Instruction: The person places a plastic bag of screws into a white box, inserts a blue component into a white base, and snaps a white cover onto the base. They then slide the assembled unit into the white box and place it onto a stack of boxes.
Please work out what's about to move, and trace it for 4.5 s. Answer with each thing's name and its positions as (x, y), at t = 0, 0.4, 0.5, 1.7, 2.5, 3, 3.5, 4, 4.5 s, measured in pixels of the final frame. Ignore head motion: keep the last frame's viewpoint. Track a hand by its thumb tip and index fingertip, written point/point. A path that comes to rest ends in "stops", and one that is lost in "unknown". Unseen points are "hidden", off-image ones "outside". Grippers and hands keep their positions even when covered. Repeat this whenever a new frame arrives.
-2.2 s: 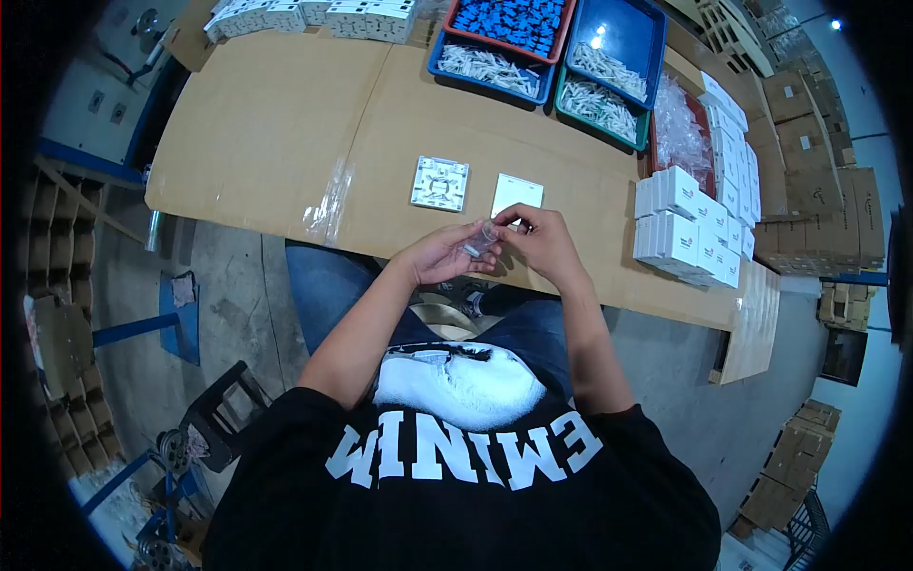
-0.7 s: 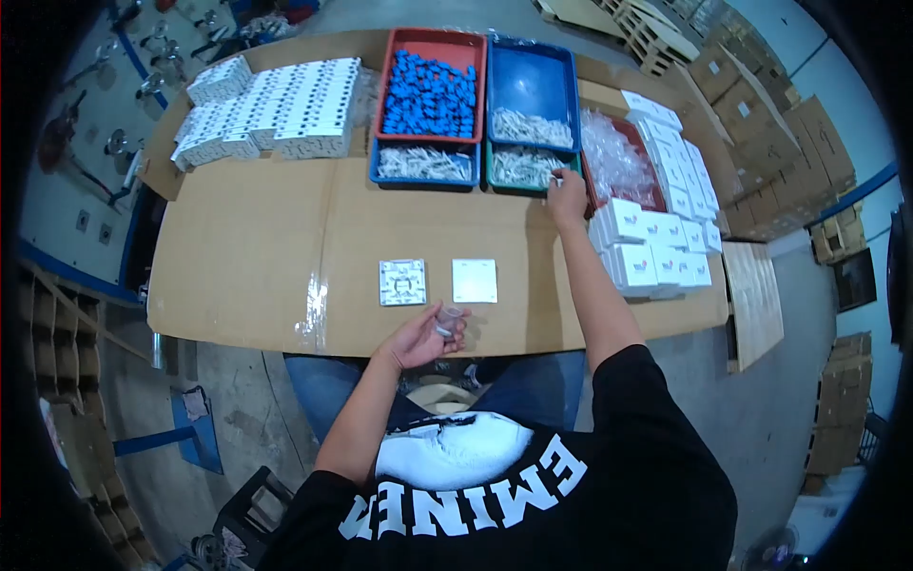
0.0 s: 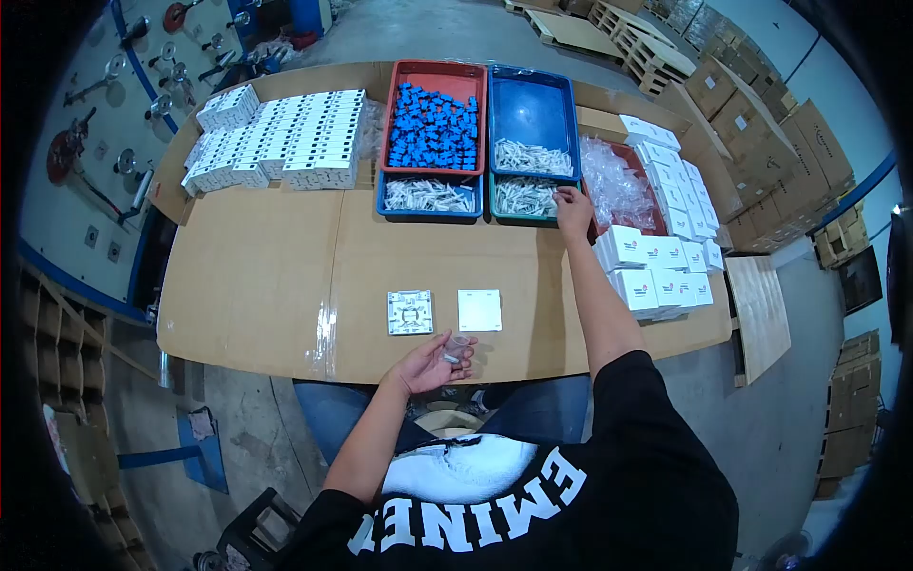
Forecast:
small white wall plug: hidden (549, 205) (520, 249) (449, 347) hidden hidden hidden hidden hidden
thin white plastic sleeve: hidden hidden hidden hidden hidden hidden (456, 195) (471, 244) (477, 334)
left hand: (446, 329)/(476, 342) (445, 329)/(474, 342) (442, 330)/(470, 342) (442, 336)/(464, 342) (437, 334)/(457, 342) (445, 331)/(475, 341) stops
right hand: (556, 195)/(560, 192) (548, 207)/(547, 204) (527, 238)/(520, 236) (460, 347)/(457, 341) (441, 339)/(447, 346) (459, 221)/(460, 216) (454, 201)/(457, 202) (480, 254)/(481, 252) (494, 335)/(493, 332)

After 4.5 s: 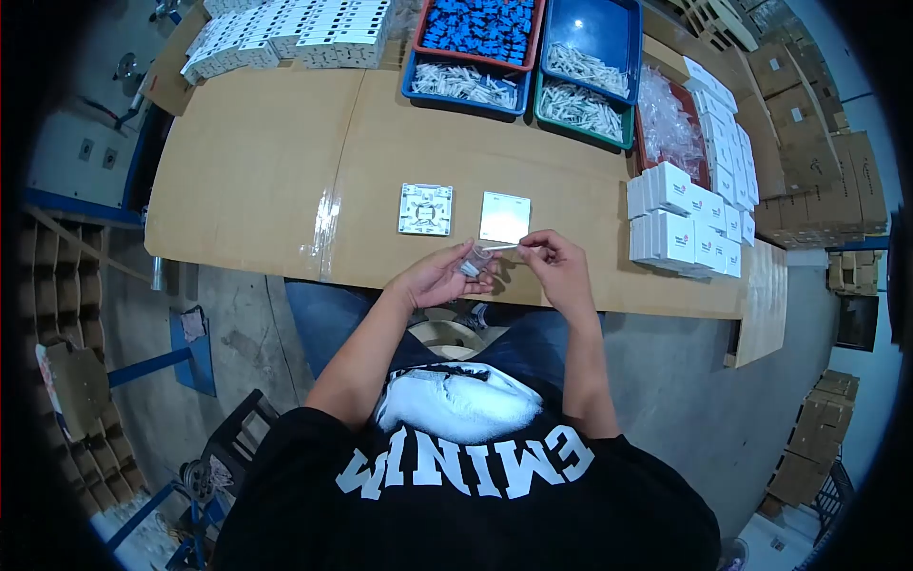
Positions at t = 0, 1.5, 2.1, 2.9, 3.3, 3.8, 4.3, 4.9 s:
small clear plastic bag of screws: (474, 263) (471, 288) (461, 308) (466, 305) (469, 305) (467, 303) (448, 286) (439, 251)
left hand: (470, 240)/(499, 257) (437, 276)/(440, 250) (433, 294)/(434, 264) (442, 290)/(444, 268) (451, 285)/(447, 262) (452, 281)/(450, 269) (430, 258)/(439, 255) (398, 232)/(435, 220)
right hand: (522, 251)/(522, 248) (495, 275)/(493, 251) (486, 291)/(484, 271) (481, 285)/(478, 265) (476, 285)/(474, 266) (471, 281)/(470, 263) (461, 271)/(459, 257) (466, 251)/(465, 238)

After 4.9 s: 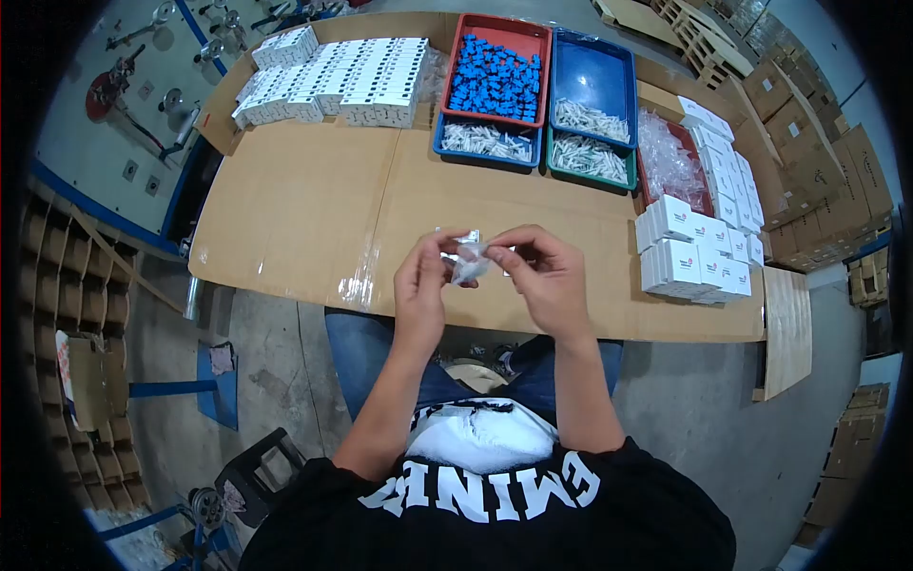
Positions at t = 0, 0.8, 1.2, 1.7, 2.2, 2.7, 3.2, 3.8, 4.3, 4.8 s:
small clear plastic bag of screws: (468, 258) (490, 279) (488, 288) (471, 293) (457, 253) (458, 256) (465, 257) stops
left hand: (437, 240)/(465, 236) (481, 283)/(478, 265) (479, 293)/(477, 270) (460, 299)/(463, 282) (447, 256)/(445, 250) (451, 276)/(448, 255) (461, 274)/(452, 244) (461, 268)/(444, 220) (462, 261)/(442, 217) (461, 258)/(440, 216)
right hand: (489, 257)/(488, 248) (510, 290)/(504, 269) (502, 291)/(502, 275) (481, 292)/(479, 280) (467, 251)/(469, 249) (471, 262)/(467, 258) (480, 257)/(477, 250) (491, 197)/(490, 197) (516, 47)/(518, 46) (504, 51)/(512, 50)

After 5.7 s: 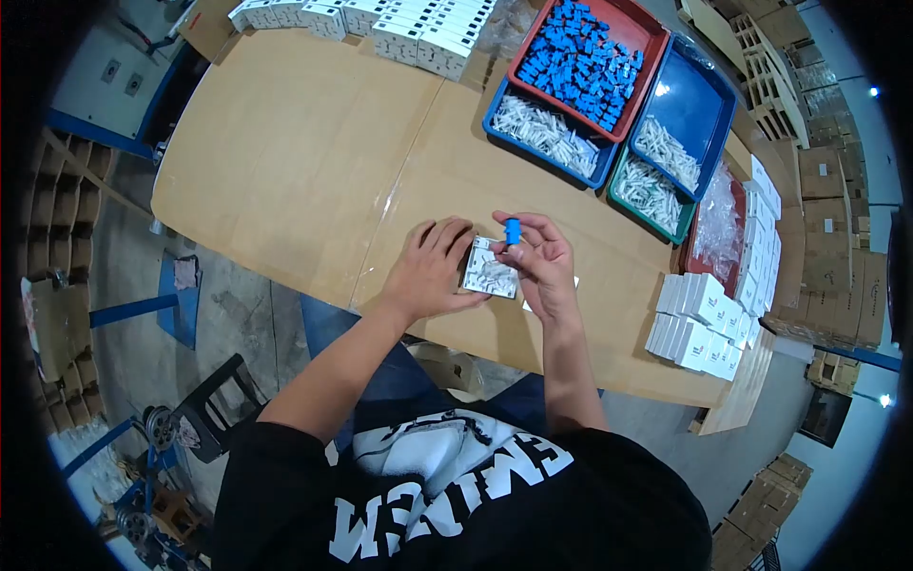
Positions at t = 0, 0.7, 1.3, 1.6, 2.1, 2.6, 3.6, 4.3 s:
small clear plastic bag of screws: (492, 274) (492, 274) (492, 274) (492, 274) (492, 274) (492, 274) (480, 344) hidden
white square plastic base: (491, 268) (491, 268) (491, 268) (491, 268) (491, 268) (491, 268) (486, 353) (487, 367)
white square cover with logo: (556, 294) (556, 294) (556, 294) (556, 294) (556, 294) (548, 292) (571, 376) (511, 397)
small blue plastic component: (512, 231) (492, 249) (476, 248) (478, 248) (478, 246) (482, 252) (515, 356) hidden
right hand: (512, 249)/(513, 216) (490, 263)/(498, 239) (478, 260)/(483, 241) (481, 260)/(485, 242) (481, 271)/(483, 249) (546, 314)/(576, 312) (614, 379)/(584, 347) (483, 428)/(506, 392)

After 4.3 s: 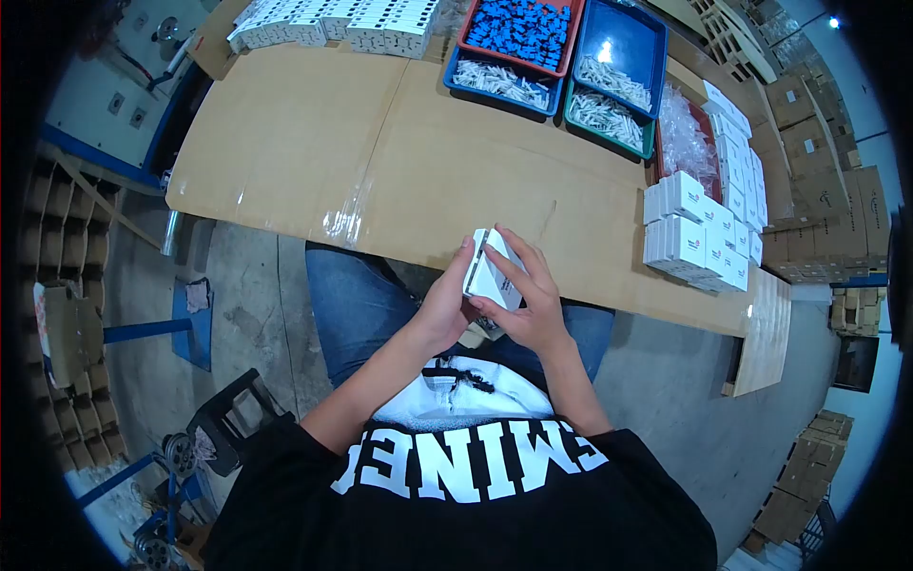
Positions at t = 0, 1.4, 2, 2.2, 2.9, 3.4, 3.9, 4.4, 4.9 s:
white square plastic base: (475, 267) (480, 276) (478, 276) (473, 275) (489, 273) (502, 271) (502, 272) (485, 254) (510, 235)
white square cover with logo: (496, 271) (494, 277) (494, 278) (489, 275) (487, 251) (505, 254) (506, 258) (489, 223) (515, 225)
left hand: (464, 241)/(493, 246) (470, 254)/(499, 263) (468, 254)/(495, 266) (464, 253)/(490, 262) (468, 248)/(478, 222) (492, 280)/(494, 248) (489, 281)/(495, 252) (473, 241)/(476, 230) (496, 279)/(505, 236)
right hand: (473, 305)/(485, 250) (479, 309)/(491, 255) (476, 308)/(488, 254) (471, 308)/(481, 254) (494, 268)/(511, 237) (505, 284)/(511, 256) (507, 285)/(513, 259) (502, 261)/(506, 235) (509, 249)/(516, 227)

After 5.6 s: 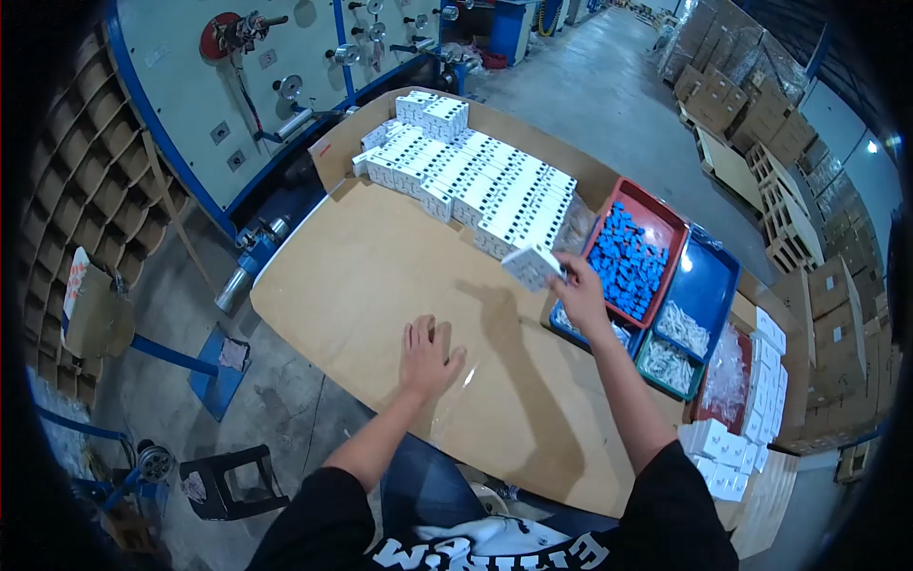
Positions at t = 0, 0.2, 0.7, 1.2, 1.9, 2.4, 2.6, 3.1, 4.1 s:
white square plastic base: (534, 267) (509, 179) (483, 119) (476, 118) (481, 122) (481, 122) hidden hidden hidden
white square cover with logo: (538, 263) (509, 173) (484, 114) (478, 113) (483, 116) (483, 116) hidden hidden hidden
closed white square box with logo: (719, 480) (719, 480) (719, 480) (719, 480) (719, 480) (719, 480) (719, 480) (719, 480) (740, 470)
left hand: (459, 350)/(443, 324) (461, 351)/(442, 323) (459, 343)/(441, 317) (464, 345)/(445, 319) (464, 352)/(447, 321) (459, 360)/(453, 335) (492, 407)/(488, 383) (501, 449)/(494, 428) (502, 440)/(497, 418)
right hand: (548, 279)/(556, 260) (519, 187)/(523, 170) (491, 120)/(498, 113) (485, 120)/(494, 114) (526, 260)/(527, 262) (581, 485)/(578, 482) (609, 489)/(607, 483) (722, 494)/(716, 500) (734, 485)/(739, 479)

